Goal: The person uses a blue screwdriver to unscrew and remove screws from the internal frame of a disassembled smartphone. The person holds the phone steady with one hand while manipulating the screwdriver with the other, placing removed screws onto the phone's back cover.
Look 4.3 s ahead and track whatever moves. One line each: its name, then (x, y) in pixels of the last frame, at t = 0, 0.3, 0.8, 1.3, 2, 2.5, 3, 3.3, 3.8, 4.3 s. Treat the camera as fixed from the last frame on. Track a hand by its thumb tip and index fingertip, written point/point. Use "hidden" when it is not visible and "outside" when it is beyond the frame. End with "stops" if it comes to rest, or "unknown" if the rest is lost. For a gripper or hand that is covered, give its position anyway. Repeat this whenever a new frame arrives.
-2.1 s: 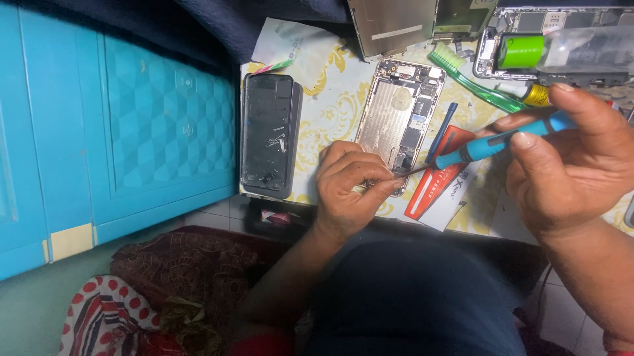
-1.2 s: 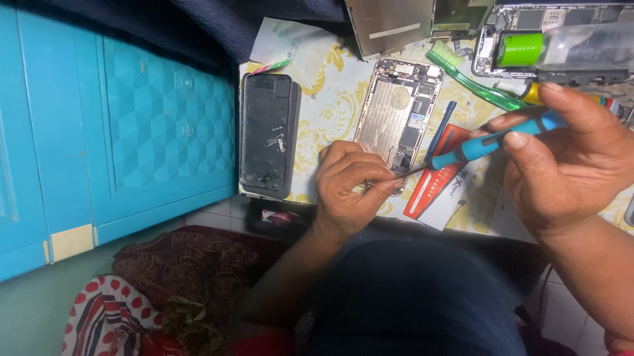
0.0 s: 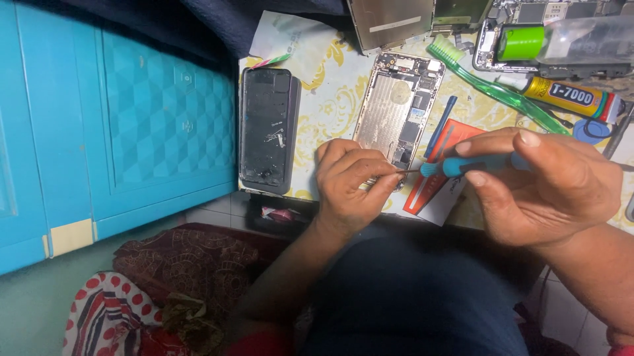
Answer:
blue precision screwdriver: (470, 165) (474, 163) (482, 142) (465, 137) (456, 136) (456, 137) (452, 138) (448, 142) (468, 135) (493, 120)
left hand: (402, 169)/(395, 171) (403, 169)/(395, 169) (400, 165)/(392, 164) (398, 171)/(395, 160) (396, 171)/(396, 159) (398, 171)/(396, 158) (396, 170)/(396, 158) (398, 171)/(396, 157) (396, 169)/(395, 159) (398, 164)/(397, 153)
right hand: (472, 165)/(520, 133) (479, 162)/(532, 128) (484, 138)/(541, 96) (474, 136)/(510, 98) (468, 134)/(499, 102) (468, 134)/(496, 104) (461, 134)/(490, 105) (458, 136)/(480, 119) (477, 134)/(524, 94) (504, 114)/(567, 51)

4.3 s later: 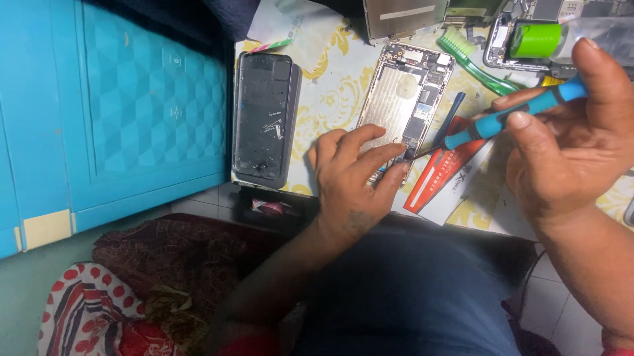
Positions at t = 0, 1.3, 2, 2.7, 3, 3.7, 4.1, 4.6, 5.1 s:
blue precision screwdriver: (503, 119) (509, 119) (529, 164) (528, 176) (531, 180) (522, 185) (509, 195) (505, 185) (532, 176)
left hand: (404, 160)/(403, 150) (405, 161)/(409, 155) (372, 169)/(394, 171) (381, 178)/(395, 180) (383, 175)/(398, 176) (384, 176)/(395, 177) (384, 177)/(395, 177) (383, 174)/(394, 177) (369, 172)/(388, 175)
right hand: (514, 112)/(587, 50) (522, 111)/(598, 47) (541, 171)/outside (535, 181)/outside (533, 188)/outside (527, 192)/outside (514, 190)/outside (511, 187)/(618, 173) (542, 180)/outside

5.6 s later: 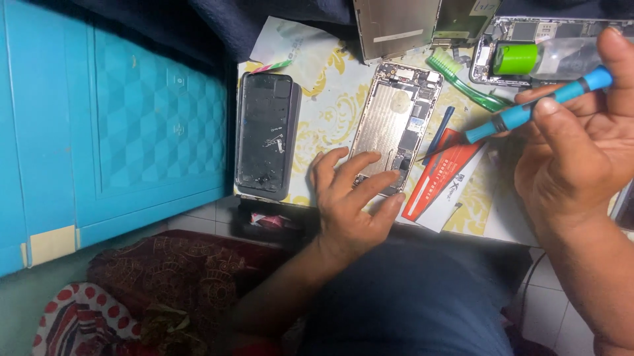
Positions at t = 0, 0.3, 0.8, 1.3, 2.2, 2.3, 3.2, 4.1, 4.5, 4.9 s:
blue precision screwdriver: (515, 117) (509, 135) (471, 151) (460, 150) (455, 151) (456, 151) (465, 148) (500, 130) (501, 130) (528, 146)
left hand: (397, 191)/(397, 178) (403, 189)/(399, 172) (398, 185)/(396, 170) (396, 187)/(397, 171) (398, 186)/(396, 170) (396, 185)/(396, 170) (398, 187)/(398, 172) (402, 173)/(408, 164) (405, 171)/(409, 164) (374, 176)/(388, 168)
right hand: (544, 104)/(611, 39) (523, 133)/(594, 88) (483, 153)/(528, 123) (473, 145)/(501, 124) (469, 145)/(494, 130) (470, 147)/(492, 130) (475, 149)/(516, 118) (510, 124)/(575, 66) (511, 125)/(578, 67) (554, 148)/(548, 129)

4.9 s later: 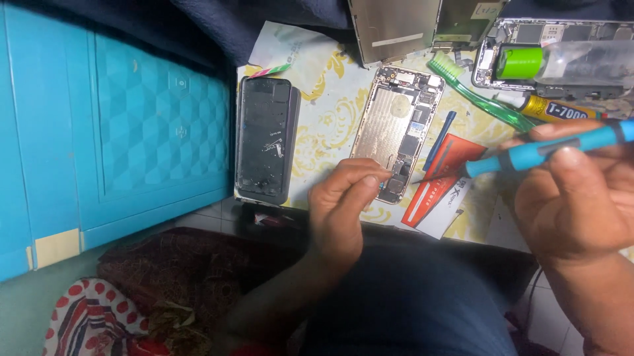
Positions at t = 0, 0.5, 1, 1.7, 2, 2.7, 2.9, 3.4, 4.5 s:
blue precision screwdriver: (533, 154) (533, 205) (531, 207) (522, 209) (535, 209) (532, 210) (531, 211) (527, 212) (524, 215)
left hand: (373, 183)/(388, 175) (387, 189)/(405, 191) (393, 192)/(408, 190) (394, 191)/(405, 186) (389, 189)/(402, 187) (396, 192)/(414, 204) (395, 195)/(414, 204) (395, 195)/(413, 201) (392, 193)/(416, 194)
right hand: (561, 157)/(555, 137) (557, 210)/(541, 182) (543, 209)/(534, 187) (531, 208)/(524, 195) (549, 215)/(538, 193) (546, 215)/(537, 191) (542, 213)/(533, 192) (539, 212)/(528, 192) (539, 217)/(570, 187)

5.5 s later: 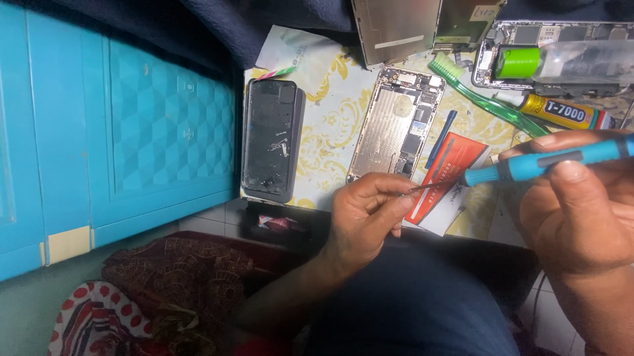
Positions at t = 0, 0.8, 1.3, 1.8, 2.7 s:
right hand: (552, 163)/(541, 148) (555, 170)/(554, 151) (553, 170)/(551, 155) (551, 170)/(552, 156) (561, 173)/(559, 154)

